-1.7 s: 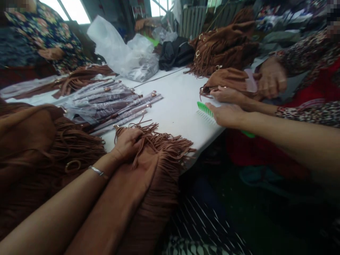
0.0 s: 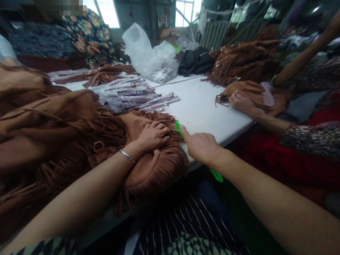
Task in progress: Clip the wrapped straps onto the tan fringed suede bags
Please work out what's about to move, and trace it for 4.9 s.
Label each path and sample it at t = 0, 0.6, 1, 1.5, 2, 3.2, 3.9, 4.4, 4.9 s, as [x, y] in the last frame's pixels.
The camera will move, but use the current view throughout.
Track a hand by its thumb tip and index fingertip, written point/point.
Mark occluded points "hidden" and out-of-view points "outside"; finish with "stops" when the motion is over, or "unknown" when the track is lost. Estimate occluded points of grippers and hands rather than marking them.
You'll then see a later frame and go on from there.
green plastic comb: [197, 149] [213, 136] [207, 107] [193, 102] stops
tan fringed suede bag: [149, 156] [147, 155] [146, 151] [147, 148] [154, 149] [154, 144] [158, 144] [155, 145] [149, 143]
left hand: [170, 138]/[168, 135] [165, 137]/[166, 130] [121, 188]/[127, 176] [91, 197]/[94, 189] [119, 170]/[111, 161] [100, 180]/[103, 175] [130, 157]/[134, 160] [118, 159]/[121, 168] [114, 158]/[121, 166]
right hand: [192, 142]/[183, 125] [205, 130]/[205, 115] [201, 96]/[202, 89] [148, 190]/[133, 170] [155, 141]/[151, 146] [144, 168]/[127, 177] [144, 174]/[130, 181] [133, 163]/[123, 165] [106, 155]/[111, 158]

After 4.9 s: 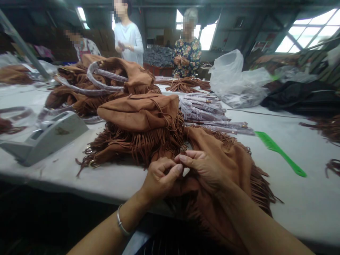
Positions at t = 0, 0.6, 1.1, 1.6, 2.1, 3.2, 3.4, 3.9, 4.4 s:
tan fringed suede bag: [220, 174] [216, 177] [217, 173] [219, 173] [211, 189] [224, 171] [221, 170] stops
left hand: [180, 164]/[179, 174] [176, 156]/[175, 165] [175, 152]/[173, 162] [177, 157]/[174, 161] [175, 160]/[172, 163] [206, 116]/[203, 113] [205, 121]/[204, 118] [201, 117]/[200, 117] [202, 115]/[200, 119]
right hand: [178, 158]/[177, 162] [177, 169]/[178, 172] [177, 165]/[177, 172] [174, 166]/[176, 174] [192, 139]/[190, 129] [217, 124]/[216, 124] [215, 124]/[212, 124] [211, 127]/[211, 125] [215, 123]/[214, 110]

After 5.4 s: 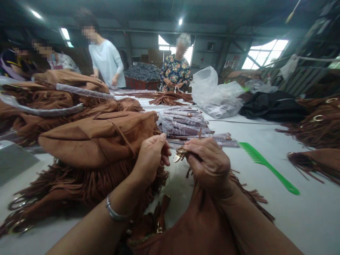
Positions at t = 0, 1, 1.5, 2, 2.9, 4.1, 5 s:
tan fringed suede bag: [205, 227] [209, 177] [206, 230] [263, 254] [242, 206] stops
plastic-wrapped brown strap: hidden hidden hidden hidden [203, 140] hidden outside
left hand: [169, 135]/[170, 148] [170, 153]/[167, 167] [179, 208]/[180, 194] unknown
right hand: [190, 152]/[183, 149] [178, 155]/[171, 146] outside/[233, 210] [291, 225]/[282, 228] [183, 140]/[185, 137] unknown

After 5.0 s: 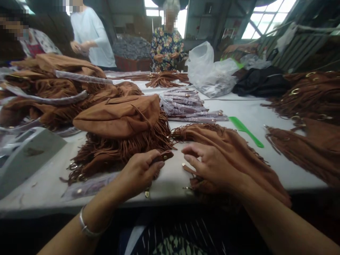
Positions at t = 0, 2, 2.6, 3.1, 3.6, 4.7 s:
tan fringed suede bag: [234, 159] hidden [234, 154] [237, 152] [237, 153] [240, 157]
plastic-wrapped brown strap: [109, 181] [167, 186] [185, 190] [169, 199] [175, 209] [158, 228]
left hand: [165, 164]/[165, 168] [198, 146]/[188, 150] [202, 144]/[198, 148] [205, 156]/[200, 159] [201, 159]/[197, 162] [192, 173]/[189, 182]

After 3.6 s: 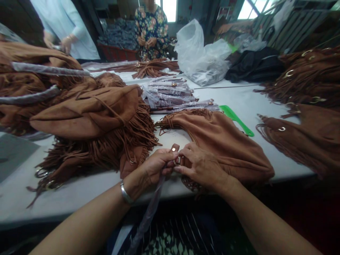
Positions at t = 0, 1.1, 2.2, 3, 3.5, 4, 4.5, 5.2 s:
tan fringed suede bag: [223, 145] [228, 152] [231, 150] [227, 149] [224, 152] [233, 168] [258, 159] [258, 159]
plastic-wrapped brown strap: [149, 214] [129, 236] [138, 221] [130, 216] [104, 223] [72, 172] [138, 159] [132, 149]
left hand: [182, 155]/[178, 158] [173, 171]/[170, 180] [179, 166]/[171, 170] [176, 157]/[173, 164] [134, 208]/[138, 198] [122, 167]/[125, 166] [192, 192]/[197, 192] [13, 47]/[66, 72]
right hand: [178, 168]/[180, 156] [179, 163]/[181, 162] [180, 171]/[178, 165] [179, 176]/[176, 165] [187, 178]/[183, 171] [183, 182]/[178, 176] [190, 148]/[179, 154] [132, 156]/[136, 159]

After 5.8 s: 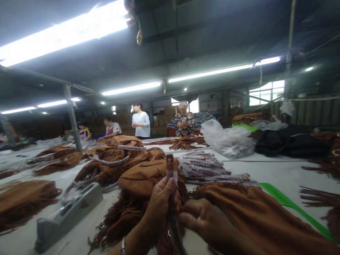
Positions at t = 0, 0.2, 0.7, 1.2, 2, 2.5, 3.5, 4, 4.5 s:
tan fringed suede bag: [252, 220] [252, 220] [252, 220] [261, 239] [253, 223] [251, 219] [256, 229] [249, 223] [259, 228]
plastic-wrapped brown strap: [173, 216] [174, 224] [171, 243] [179, 252] [188, 244] [188, 243] [189, 250] [192, 252] [192, 249]
left hand: [175, 176]/[174, 186] [179, 182]/[177, 195] [184, 180]/[184, 179] [186, 182]/[187, 186] [194, 192]/[194, 200] [193, 193]/[191, 200] [194, 194]/[193, 201] [196, 196]/[193, 203] [196, 196]/[194, 204]
right hand: [179, 211]/[182, 217] [190, 167]/[185, 169] [186, 162]/[182, 168] [193, 195]/[193, 194] [198, 199]/[198, 190] [193, 199]/[196, 201] [199, 202]/[199, 200] [198, 206]/[194, 193] [202, 216]/[203, 212]

